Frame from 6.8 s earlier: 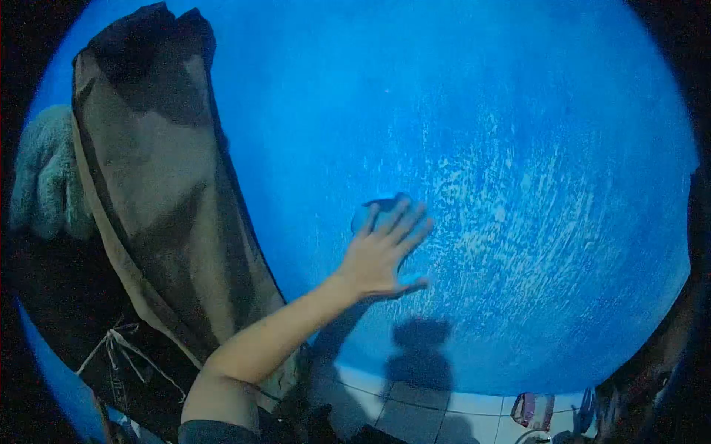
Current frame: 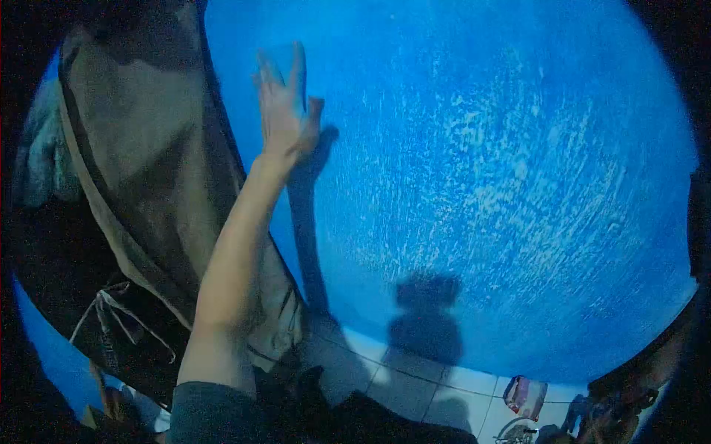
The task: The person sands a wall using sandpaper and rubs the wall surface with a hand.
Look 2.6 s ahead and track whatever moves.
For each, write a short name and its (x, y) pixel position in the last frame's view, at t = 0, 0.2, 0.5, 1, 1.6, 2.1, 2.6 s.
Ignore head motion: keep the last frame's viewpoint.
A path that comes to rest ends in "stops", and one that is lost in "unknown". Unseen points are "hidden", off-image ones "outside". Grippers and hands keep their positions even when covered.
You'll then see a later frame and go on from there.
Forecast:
blue sandpaper sheet: hidden hidden hidden (342, 91) (365, 101) (361, 99) (362, 106)

